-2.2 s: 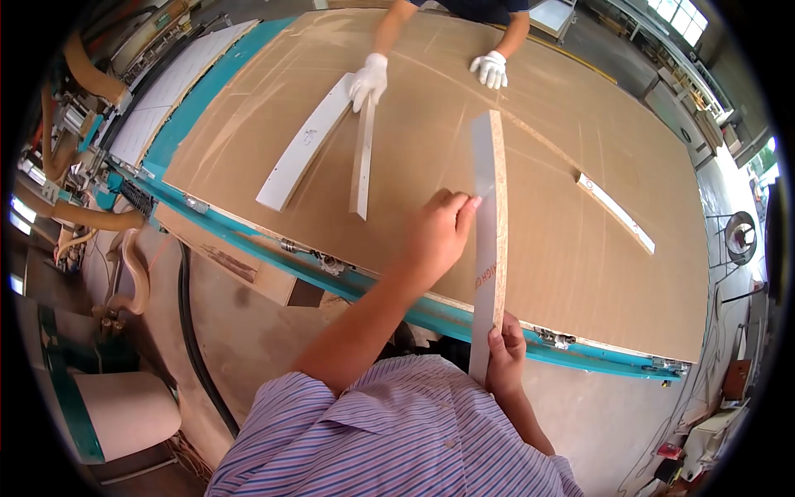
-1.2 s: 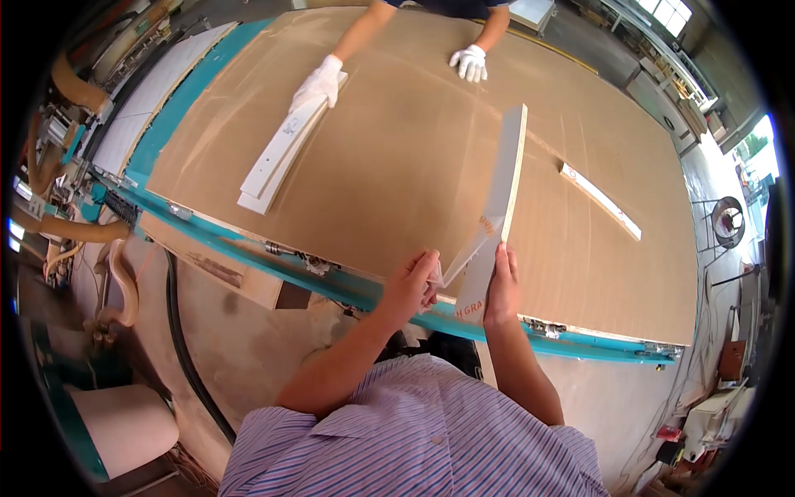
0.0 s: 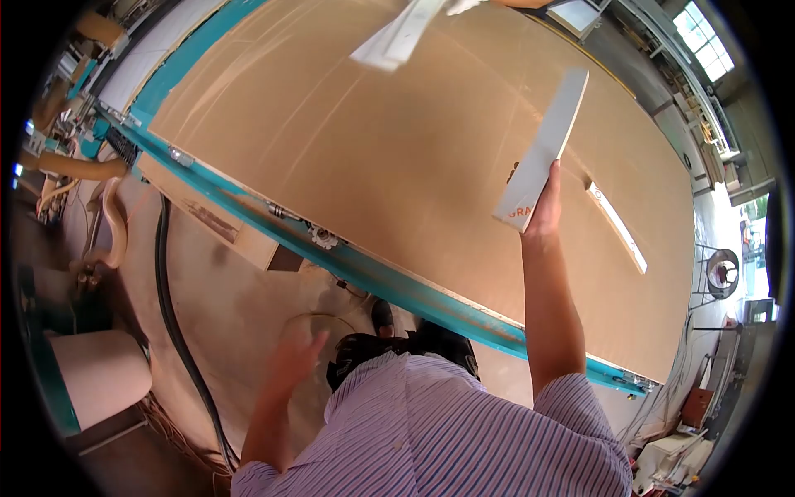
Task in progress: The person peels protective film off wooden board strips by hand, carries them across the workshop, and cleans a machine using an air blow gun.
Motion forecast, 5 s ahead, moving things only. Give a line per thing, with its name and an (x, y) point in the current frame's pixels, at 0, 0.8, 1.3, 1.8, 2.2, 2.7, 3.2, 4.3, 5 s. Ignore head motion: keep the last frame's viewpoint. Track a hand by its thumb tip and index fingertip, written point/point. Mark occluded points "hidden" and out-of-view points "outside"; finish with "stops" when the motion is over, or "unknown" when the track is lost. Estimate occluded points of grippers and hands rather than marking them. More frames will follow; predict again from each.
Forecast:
long white board strip: (547, 149) (566, 162) (633, 243) (659, 287) (660, 284) (667, 261) (671, 232) (628, 219) (672, 343)
short narrow white board strip with red print: (619, 226) (619, 226) (619, 226) (619, 226) (619, 226) (619, 226) (619, 226) (619, 226) (587, 298)
clear protective film with red print: hidden (513, 253) (626, 283) (647, 292) (642, 277) (627, 305) (633, 309) (568, 452) (650, 398)
left hand: (323, 336)/(304, 334) (510, 259)/(493, 260) (634, 253)/(629, 266) (644, 303)/(642, 307) (634, 297)/(634, 300) (628, 294)/(630, 295) (631, 294)/(635, 300) (564, 453)/(567, 452) (662, 377)/(658, 379)
right hand: (557, 163)/(532, 156) (559, 195)/(545, 188) (628, 278)/(618, 265) (660, 307)/(648, 302) (661, 307)/(648, 301) (666, 283)/(659, 274) (664, 258)/(666, 246) (638, 261)/(646, 245) (663, 384)/(667, 363)

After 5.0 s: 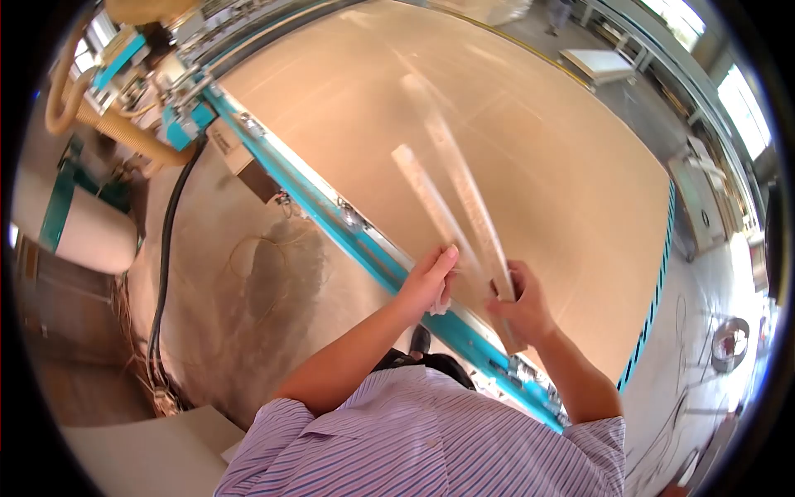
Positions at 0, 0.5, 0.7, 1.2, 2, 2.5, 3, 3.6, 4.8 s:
long white board strip: (470, 199) (570, 396) (607, 473) outside (690, 413) (708, 364) (694, 296) (669, 137) (577, 18)
short narrow white board strip with red print: (443, 224) (473, 354) (491, 379) (557, 455) (642, 380) (664, 328) (674, 230) (642, 155) (533, 23)
clear protective film with red print: (440, 302) (536, 445) (556, 474) outside (674, 409) (699, 339) hidden hidden (546, 12)
left hand: (449, 251)/(456, 268) (506, 413)/(501, 406) (539, 447)/(534, 442) outside (686, 390)/(680, 395) (702, 321)/(700, 328) (707, 218)/(706, 223) (659, 129)/(657, 134) (541, 4)/(537, 11)
right hand: (487, 302)/(498, 268) (529, 466)/(543, 441) outside/(569, 490) outside (608, 486)/(604, 487) (701, 374)/(701, 377) (693, 308)/(691, 311) (675, 152)/(673, 151) (579, 22)/(580, 24)

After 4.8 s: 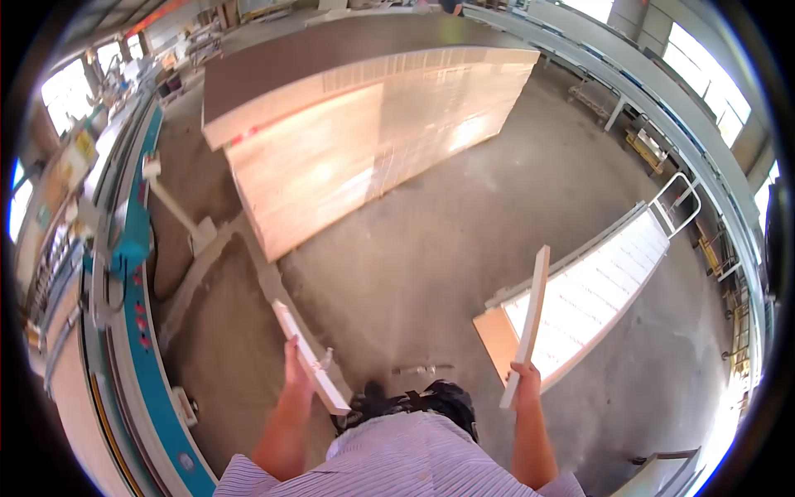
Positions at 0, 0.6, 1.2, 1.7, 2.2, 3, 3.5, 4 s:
long white board strip: (532, 323) (544, 103) (525, 34) (523, 32) (525, 36) hidden hidden hidden
short narrow white board strip with red print: (308, 360) (396, 153) (435, 127) (471, 120) (490, 92) (481, 70) (468, 133) (443, 277)
clear protective film with red print: (325, 360) (414, 159) (455, 135) (478, 123) (494, 101) (475, 66) (451, 121) (418, 278)
left hand: (296, 338)/(307, 338) (393, 134)/(389, 152) (422, 118)/(427, 122) (471, 114)/(461, 121) (487, 87)/(480, 95) (468, 65)/(475, 67) (464, 138)/(460, 133) (446, 299)/(436, 282)
right hand: (517, 366)/(518, 366) (536, 121)/(538, 123) (525, 34)/(525, 38) (523, 30)/(522, 33) (525, 31)/(524, 34) (489, 83)/(484, 88) (457, 125)/(455, 131) (432, 270)/(433, 266)

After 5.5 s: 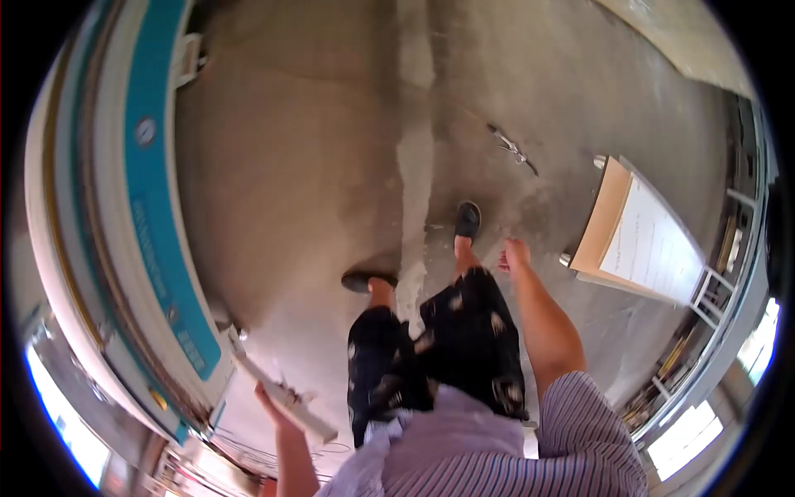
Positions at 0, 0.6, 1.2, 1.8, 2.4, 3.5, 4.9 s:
short narrow white board strip with red print: (280, 395) (360, 315) (315, 427) (304, 444) (197, 381) hidden hidden
clear protective film with red print: (299, 398) (389, 331) (309, 404) (289, 433) (187, 364) hidden hidden
metal air blow gun with hose: (513, 149) (510, 157) (382, 26) (47, 318) hidden hidden hidden
left hand: (258, 383)/(279, 387) (341, 300)/(356, 311) (292, 425)/(310, 418) (288, 456)/(299, 434) (180, 388)/(195, 371) unknown
right hand: (503, 237)/(501, 240) (497, 142)/(510, 146) (382, 96)/(333, 9) (50, 332)/(51, 310) unknown

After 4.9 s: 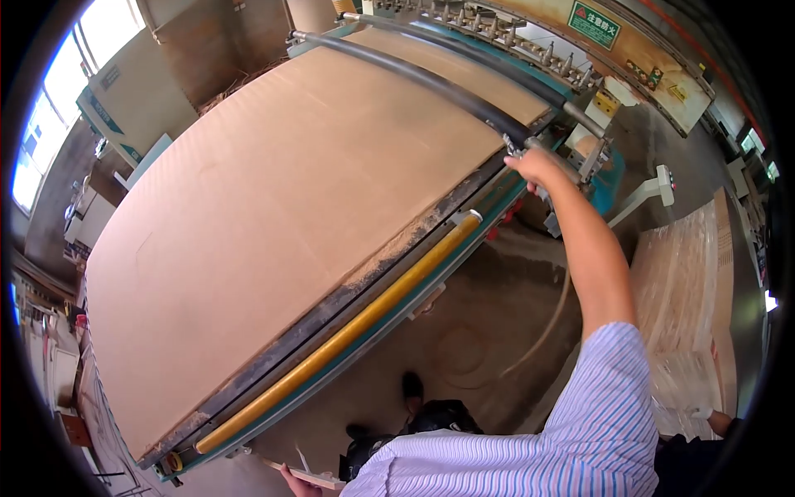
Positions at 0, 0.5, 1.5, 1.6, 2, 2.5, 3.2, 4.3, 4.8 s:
short narrow white board strip with red print: hidden (308, 477) outside outside outside outside outside outside (189, 459)
clear protective film with red print: hidden (305, 460) outside outside outside outside outside outside (210, 459)
metal air blow gun with hose: (518, 155) (447, 322) (342, 442) (425, 411) (350, 437) outside (206, 472) (446, 281) (492, 286)
right hand: (508, 165)/(526, 177) (437, 337)/(461, 337) (349, 461)/(373, 452) (404, 444)/(427, 438) (337, 465)/(352, 456) outside (202, 485)/(218, 491) (409, 290)/(425, 295) (463, 287)/(479, 302)

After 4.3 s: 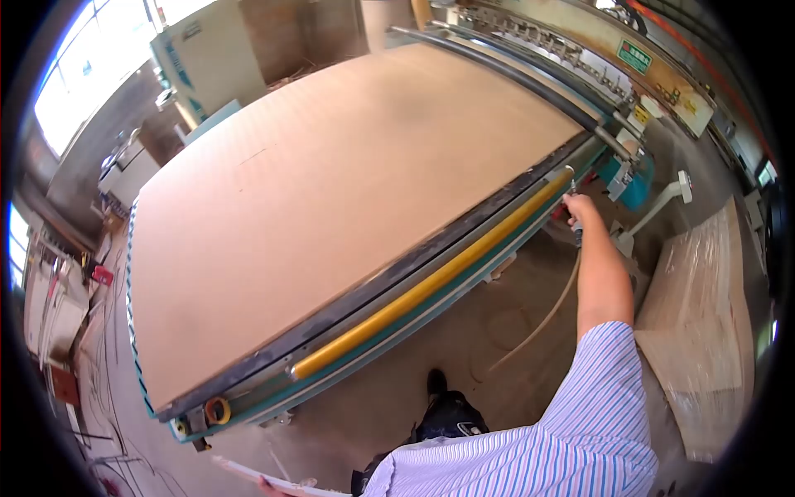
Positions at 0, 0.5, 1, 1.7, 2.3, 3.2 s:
short narrow white board strip with red print: (276, 482) (288, 388) (366, 400) outside (125, 425) hidden
clear protective film with red print: (281, 466) (323, 387) (385, 412) outside (149, 459) (77, 265)
metal air blow gun with hose: (573, 199) (599, 208) (489, 425) (409, 430) hidden hidden
left hand: (260, 476)/(267, 465) (282, 382)/(291, 382) (375, 414)/(368, 408) outside (140, 450)/(144, 453) (77, 263)/(78, 262)
right hand: (559, 193)/(563, 204) (586, 200)/(594, 216) (490, 416)/(491, 420) (388, 457)/(392, 447) (135, 447)/(139, 448) (31, 206)/(32, 201)

